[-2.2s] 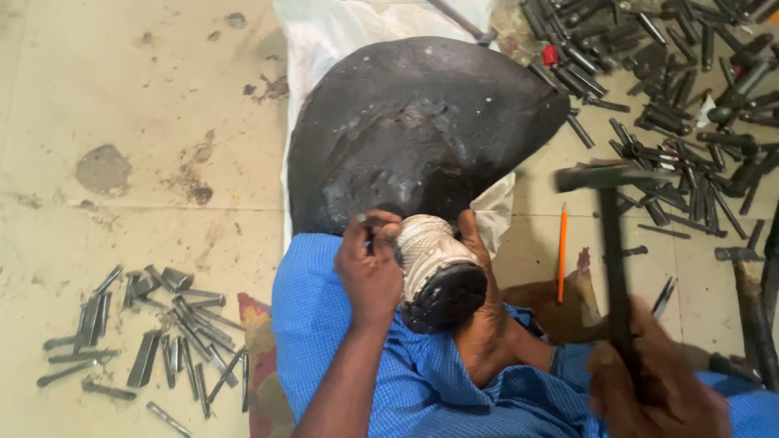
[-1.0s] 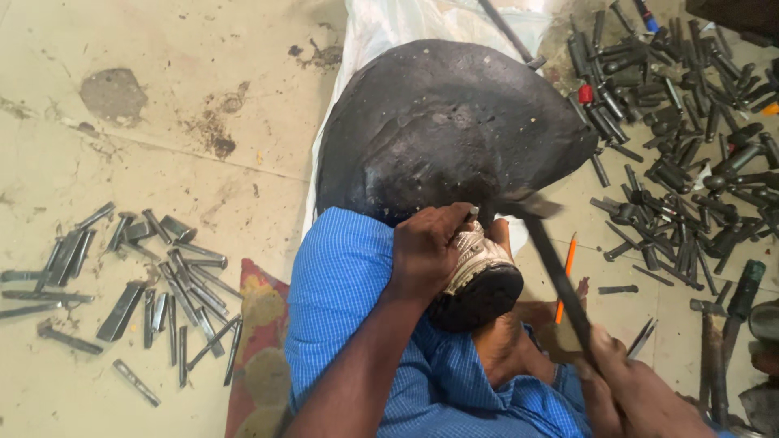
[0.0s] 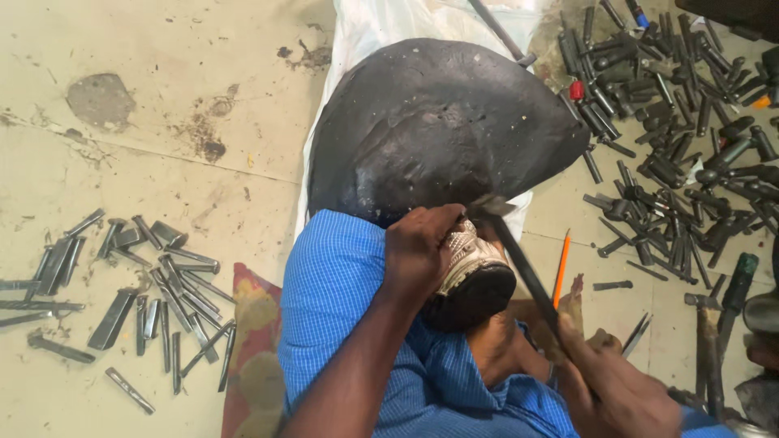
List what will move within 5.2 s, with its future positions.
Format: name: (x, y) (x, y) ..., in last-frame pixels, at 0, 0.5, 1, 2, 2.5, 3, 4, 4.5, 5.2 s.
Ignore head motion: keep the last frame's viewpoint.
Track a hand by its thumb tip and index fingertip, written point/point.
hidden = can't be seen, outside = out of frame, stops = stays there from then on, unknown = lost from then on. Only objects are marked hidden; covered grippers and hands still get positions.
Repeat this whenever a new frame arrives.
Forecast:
metal hammer with dark handle: (536, 286) (541, 288) (590, 275) (542, 280) (556, 291) (557, 291) (572, 280) (548, 276) (568, 294)
right hand: (574, 376)/(571, 319) (568, 370)/(572, 322) (601, 364)/(618, 322) (592, 362)/(598, 333) (583, 374)/(586, 335) (583, 365)/(588, 330) (601, 363)/(605, 316) (601, 367)/(603, 326) (589, 366)/(591, 325)

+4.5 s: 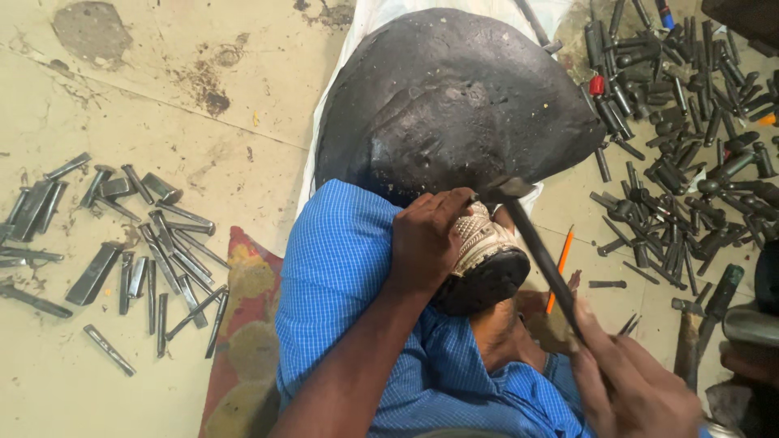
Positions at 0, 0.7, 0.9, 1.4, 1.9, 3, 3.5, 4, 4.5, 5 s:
metal hammer with dark handle: (549, 270) (566, 289) (601, 287) (650, 244) (566, 194) (546, 266) (532, 295) (531, 276) (514, 270) (543, 282)
small steel chasing punch: (469, 202) (471, 202) (470, 202) (421, 193) (407, 188) (409, 189) (452, 198) (450, 203) stops
left hand: (454, 215)/(469, 189) (451, 218)/(468, 190) (449, 221)/(465, 191) (425, 211)/(434, 183) (417, 195)/(421, 176) (428, 191)/(429, 191) (461, 202)/(455, 191) (451, 211)/(453, 196) (452, 212)/(456, 198) (444, 212)/(454, 195)
right hand: (592, 362)/(599, 323) (580, 361)/(587, 321) (591, 361)/(597, 320) (578, 304)/(600, 299) (492, 233)/(526, 224) (517, 324)/(524, 299) (529, 349)/(545, 313) (537, 341)/(549, 297) (529, 341)/(542, 299) (539, 335)/(551, 303)

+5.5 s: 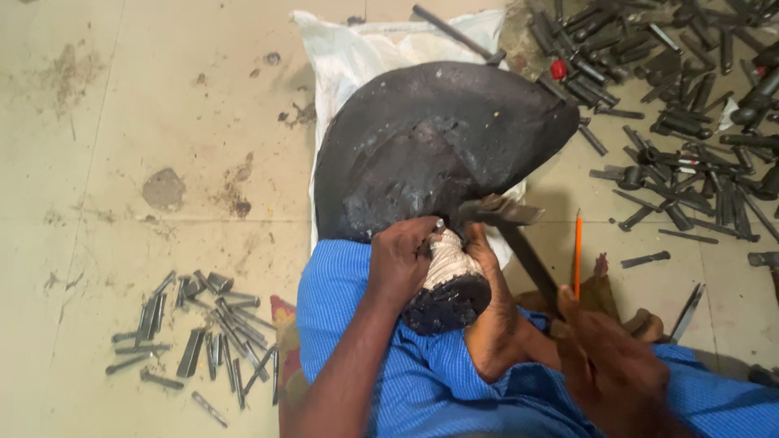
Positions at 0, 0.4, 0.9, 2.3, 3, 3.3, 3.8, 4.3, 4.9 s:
metal hammer with dark handle: (538, 274) (511, 266) (551, 264) (518, 268) (591, 264) (554, 256) (558, 254) (532, 258) (525, 255)
small steel chasing punch: (436, 227) (435, 228) (428, 227) (438, 227) (416, 227) (437, 221) (448, 221) stops
left hand: (430, 238)/(435, 221) (434, 232)/(433, 221) (427, 232)/(431, 218) (435, 243)/(441, 217) (412, 245)/(421, 220) (436, 233)/(437, 213) (445, 235)/(446, 214) stops
right hand: (552, 329)/(548, 297) (544, 325)/(544, 284) (570, 322)/(581, 278) (556, 322)/(553, 283) (580, 324)/(591, 277) (581, 315)/(583, 266) (585, 318)/(588, 273) (572, 312)/(568, 276) (569, 313)/(564, 271)

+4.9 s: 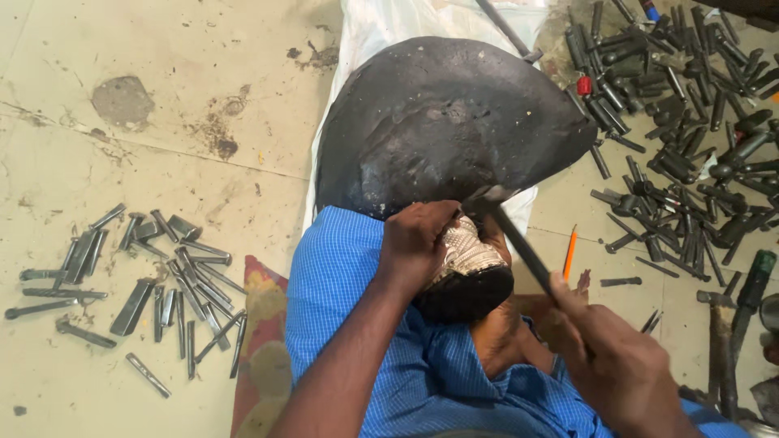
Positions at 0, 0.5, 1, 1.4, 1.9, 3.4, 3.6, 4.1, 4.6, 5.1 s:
metal hammer with dark handle: (532, 262) (586, 260) (580, 258) (562, 259) (541, 259) (566, 256) (534, 260) (552, 268) (578, 233) (551, 243)
small steel chasing punch: (456, 214) (448, 207) (463, 211) (462, 211) (460, 213) (460, 211) (454, 214) (458, 213) (433, 201) (459, 180)
engraved silver vessel filled with black pitch: (466, 268) (466, 268) (466, 268) (466, 268) (466, 268) (466, 268) (466, 268) (466, 268) (466, 268) (483, 261)
left hand: (445, 228)/(456, 206) (438, 224)/(448, 200) (452, 226)/(462, 202) (447, 230)/(460, 202) (447, 232)/(460, 205) (446, 225)/(457, 202) (447, 227)/(456, 203) (443, 230)/(456, 204) (428, 217)/(432, 195) (465, 186)/(466, 179)
right hand: (565, 324)/(570, 283) (603, 330)/(616, 288) (609, 329)/(616, 282) (595, 326)/(595, 280) (584, 326)/(584, 282) (602, 316)/(602, 277) (592, 333)/(584, 282) (587, 323)/(587, 274) (538, 279)/(554, 263) (497, 256)/(512, 243)

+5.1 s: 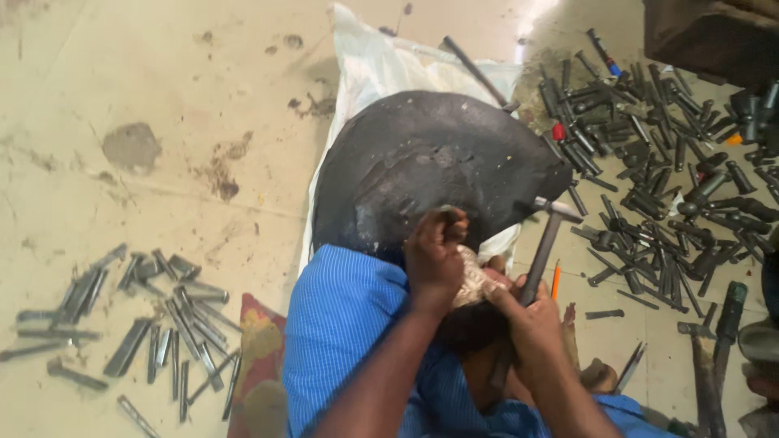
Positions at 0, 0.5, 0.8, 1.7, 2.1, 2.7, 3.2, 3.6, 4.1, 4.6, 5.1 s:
metal hammer with dark handle: (536, 277) (539, 283) (533, 325) (492, 307) (503, 316) (480, 308) (557, 330) (537, 315) (522, 308) (506, 306) (509, 317)
small steel chasing punch: (448, 219) (396, 236) (431, 244) (431, 256) (435, 257) (430, 255) (401, 249) (420, 251) (441, 256) stops
engraved silver vessel filled with black pitch: (472, 296) (455, 305) stops
left hand: (453, 224)/(454, 218) (409, 239)/(411, 233) (428, 250)/(436, 237) (424, 265)/(438, 248) (421, 267)/(438, 248) (417, 268)/(435, 251) (400, 262)/(414, 244) (414, 262)/(427, 245) (428, 268)/(443, 247) stops
right hand: (486, 290)/(500, 278) (494, 329)/(501, 304) (531, 379)/(544, 358) (521, 378)/(521, 335) (520, 378)/(530, 340) (507, 376)/(513, 345) (551, 383)/(571, 353) (550, 375)/(560, 339) (543, 372)/(551, 334) (542, 378)/(553, 343) (526, 374)/(528, 340)

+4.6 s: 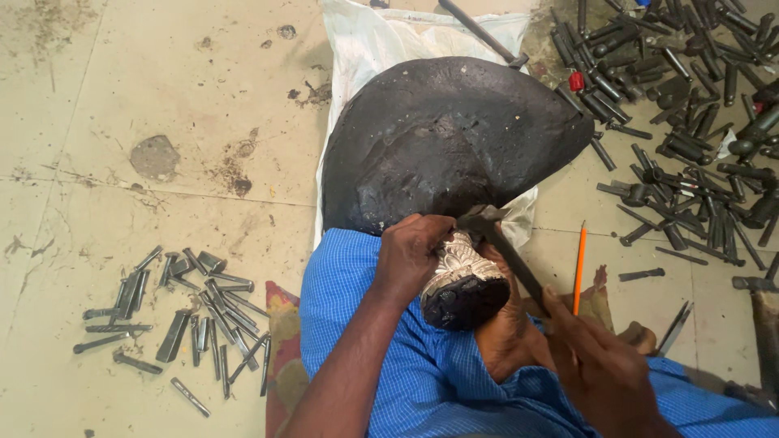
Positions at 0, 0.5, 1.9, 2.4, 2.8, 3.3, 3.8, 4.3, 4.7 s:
metal hammer with dark handle: (523, 274) (529, 285) (619, 283) (571, 279) (529, 270) (577, 269) (570, 266) (618, 283) (544, 274)
right hand: (565, 344)/(575, 308) (549, 342)/(549, 306) (602, 338)/(600, 314) (588, 322)/(593, 288) (565, 325)/(569, 292) (598, 335)/(607, 296) (606, 331)/(608, 292) (603, 334)/(593, 303) (588, 336)/(583, 296)

